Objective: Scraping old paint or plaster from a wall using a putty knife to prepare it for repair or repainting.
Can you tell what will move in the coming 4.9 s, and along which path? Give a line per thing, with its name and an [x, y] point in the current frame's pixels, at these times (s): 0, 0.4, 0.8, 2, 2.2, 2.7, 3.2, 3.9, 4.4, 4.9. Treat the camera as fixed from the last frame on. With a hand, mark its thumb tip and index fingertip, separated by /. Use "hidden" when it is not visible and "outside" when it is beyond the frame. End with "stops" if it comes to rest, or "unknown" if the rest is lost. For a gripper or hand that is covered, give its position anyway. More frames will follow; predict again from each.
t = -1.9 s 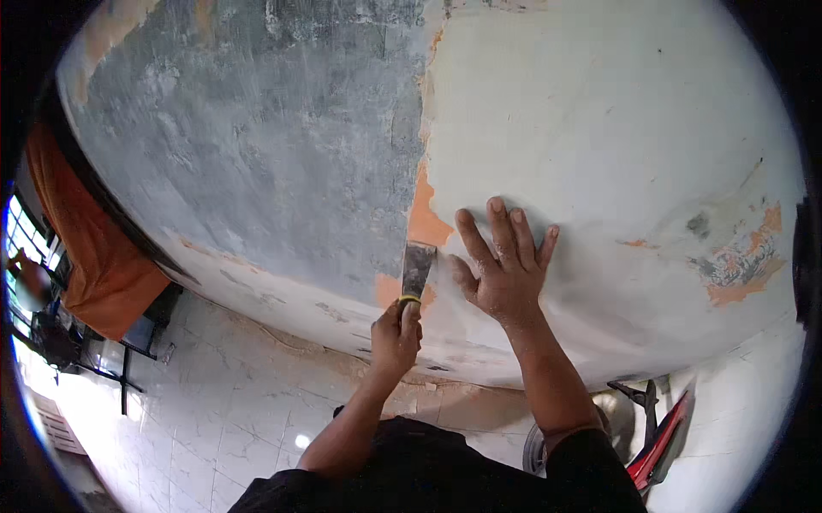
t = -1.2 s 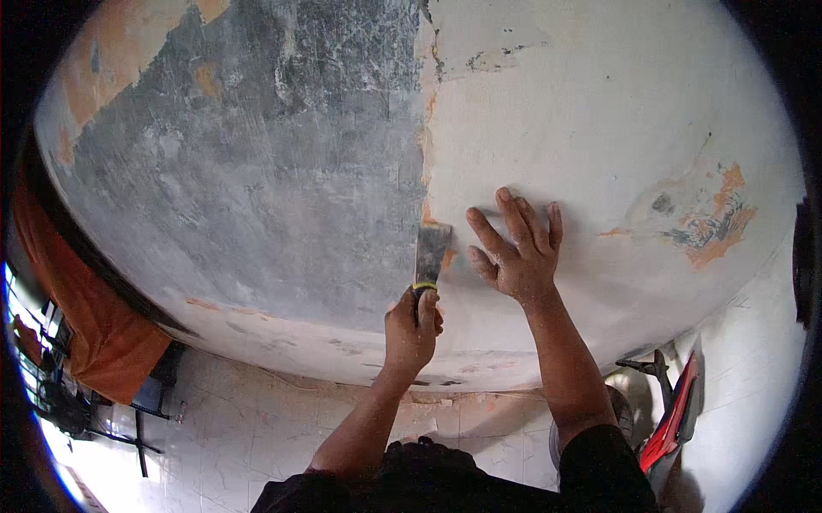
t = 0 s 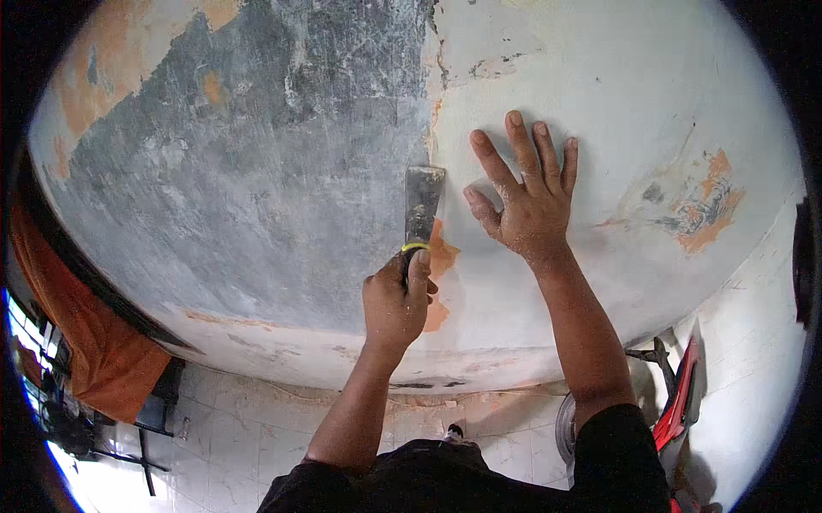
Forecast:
putty knife with black and yellow handle: [417, 235] [417, 219] [413, 221] [413, 196] [410, 236] [397, 231] [377, 181] [360, 219] [386, 201] [396, 233]
left hand: [423, 252]/[423, 276] [423, 237]/[432, 267] [415, 238]/[421, 262] [416, 218]/[420, 242] [415, 250]/[425, 275] [400, 248]/[408, 279] [374, 203]/[353, 229] [361, 238]/[345, 256] [390, 226]/[370, 246] [403, 249]/[389, 267]
right hand: [470, 188]/[473, 138] [466, 176]/[465, 127] [462, 171]/[452, 124] [468, 165]/[461, 119] [468, 165]/[461, 119] [466, 164]/[470, 109] stops

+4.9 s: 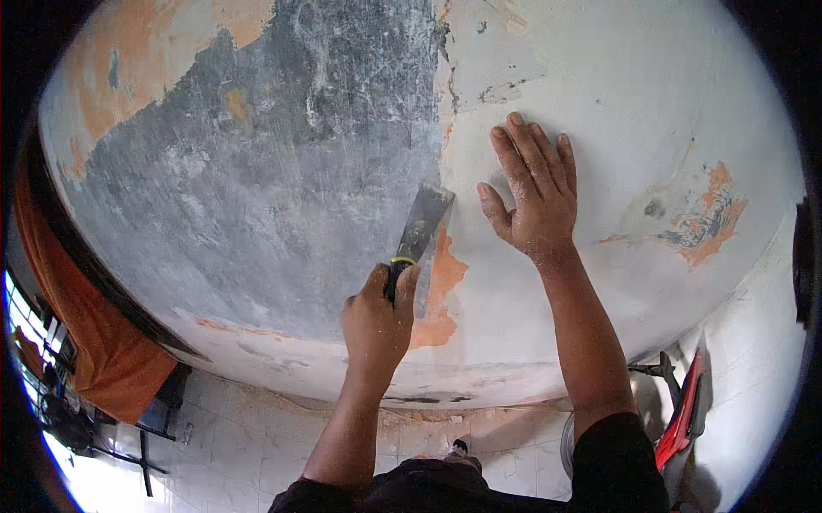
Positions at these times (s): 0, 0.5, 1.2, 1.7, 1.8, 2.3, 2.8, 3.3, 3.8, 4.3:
putty knife with black and yellow handle: [407, 250] [440, 247] [450, 240] [449, 247] [460, 226] [449, 252] [455, 217] [429, 252] [438, 231] [439, 248]
left hand: [413, 265]/[399, 282] [445, 259]/[443, 291] [452, 249]/[453, 288] [406, 214]/[402, 167] [417, 211]/[411, 153] [409, 207]/[404, 152] [403, 201]/[408, 152] [384, 201]/[400, 152] [392, 200]/[405, 151] [382, 202]/[402, 153]
right hand: [487, 180]/[493, 131] [487, 189]/[496, 136] [445, 308]/[469, 256] [431, 300]/[476, 253] [440, 282]/[488, 233] [431, 304]/[479, 253] [435, 272]/[481, 224] [415, 298]/[460, 249] [429, 287]/[470, 238] [433, 296]/[462, 253]

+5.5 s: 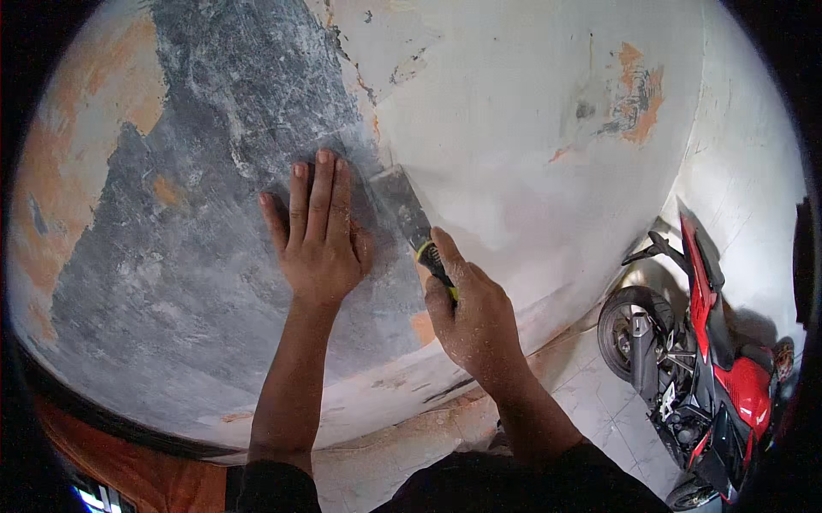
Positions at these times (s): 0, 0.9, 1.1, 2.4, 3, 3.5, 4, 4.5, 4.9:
putty knife with black and yellow handle: [420, 239] [422, 214] [431, 239] [434, 227] [430, 194] [436, 233] [448, 235] [435, 179] [446, 204]
right hand: [432, 289]/[445, 231] [434, 263]/[446, 204] [440, 279]/[455, 221] [459, 271]/[460, 221] [446, 238]/[455, 188] [452, 281]/[459, 221] [463, 286]/[472, 230] [449, 242]/[455, 192] [464, 258]/[460, 219]

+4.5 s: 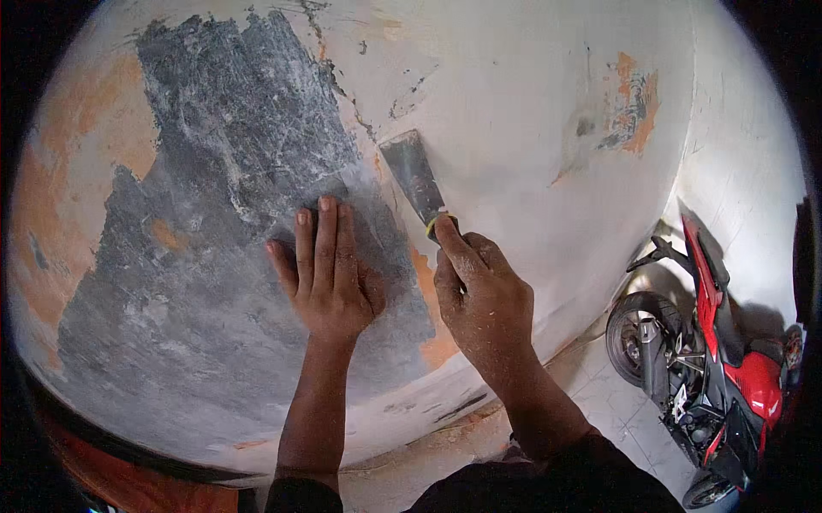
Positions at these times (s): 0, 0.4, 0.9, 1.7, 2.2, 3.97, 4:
putty knife with black and yellow handle: [433, 214] [445, 239] [431, 266] [443, 259] [450, 261] [434, 236] [433, 241]
left hand: [350, 260]/[338, 209] [349, 258]/[338, 209] [348, 262]/[337, 213] [351, 259]/[339, 209] [355, 259]/[334, 212] [391, 288]/[353, 250] [394, 287]/[355, 250]
right hand: [450, 276]/[453, 227] [465, 291]/[459, 254] [451, 303]/[448, 271] [464, 302]/[458, 270] [464, 303]/[462, 266] [450, 303]/[451, 260] [449, 300]/[451, 256]

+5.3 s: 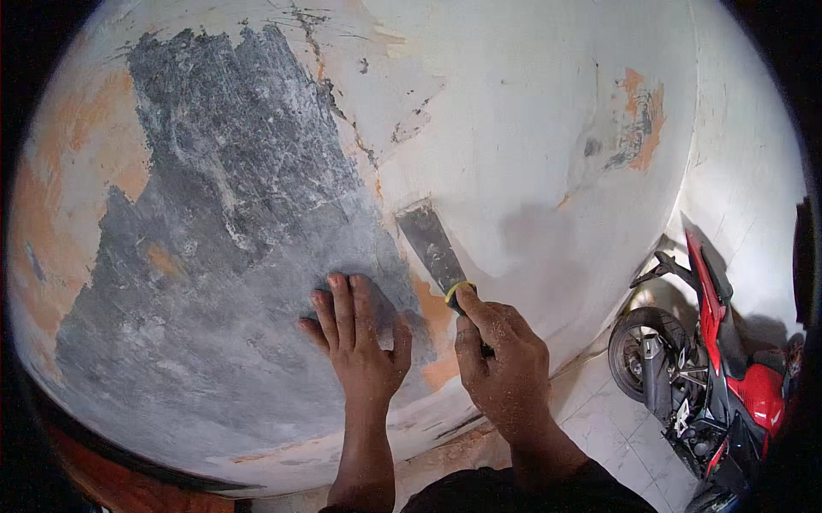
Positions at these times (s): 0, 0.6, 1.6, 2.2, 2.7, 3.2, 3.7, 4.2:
putty knife with black and yellow handle: [452, 281] [455, 265] [442, 271] [453, 296] [438, 279] [451, 298] [441, 273] [439, 246]
right hand: [468, 327]/[465, 293] [464, 317]/[471, 271] [456, 327]/[456, 283] [460, 348]/[460, 304] [449, 329]/[448, 286] [456, 341]/[459, 300] [451, 319]/[454, 278] [449, 298]/[448, 253]

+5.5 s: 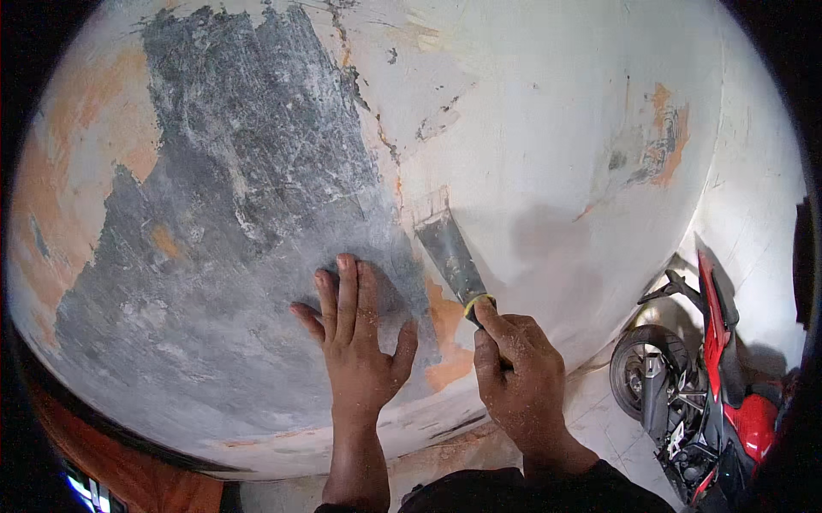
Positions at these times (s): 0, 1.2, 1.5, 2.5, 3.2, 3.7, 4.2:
putty knife with black and yellow handle: [473, 294] [467, 299] [457, 265] [462, 287] [456, 297] [456, 278] [450, 273]
right hand: [477, 346]/[480, 301] [479, 345]/[477, 310] [472, 319]/[469, 277] [465, 341]/[471, 291] [467, 337]/[461, 299] [469, 332]/[469, 289] [453, 332]/[458, 285]

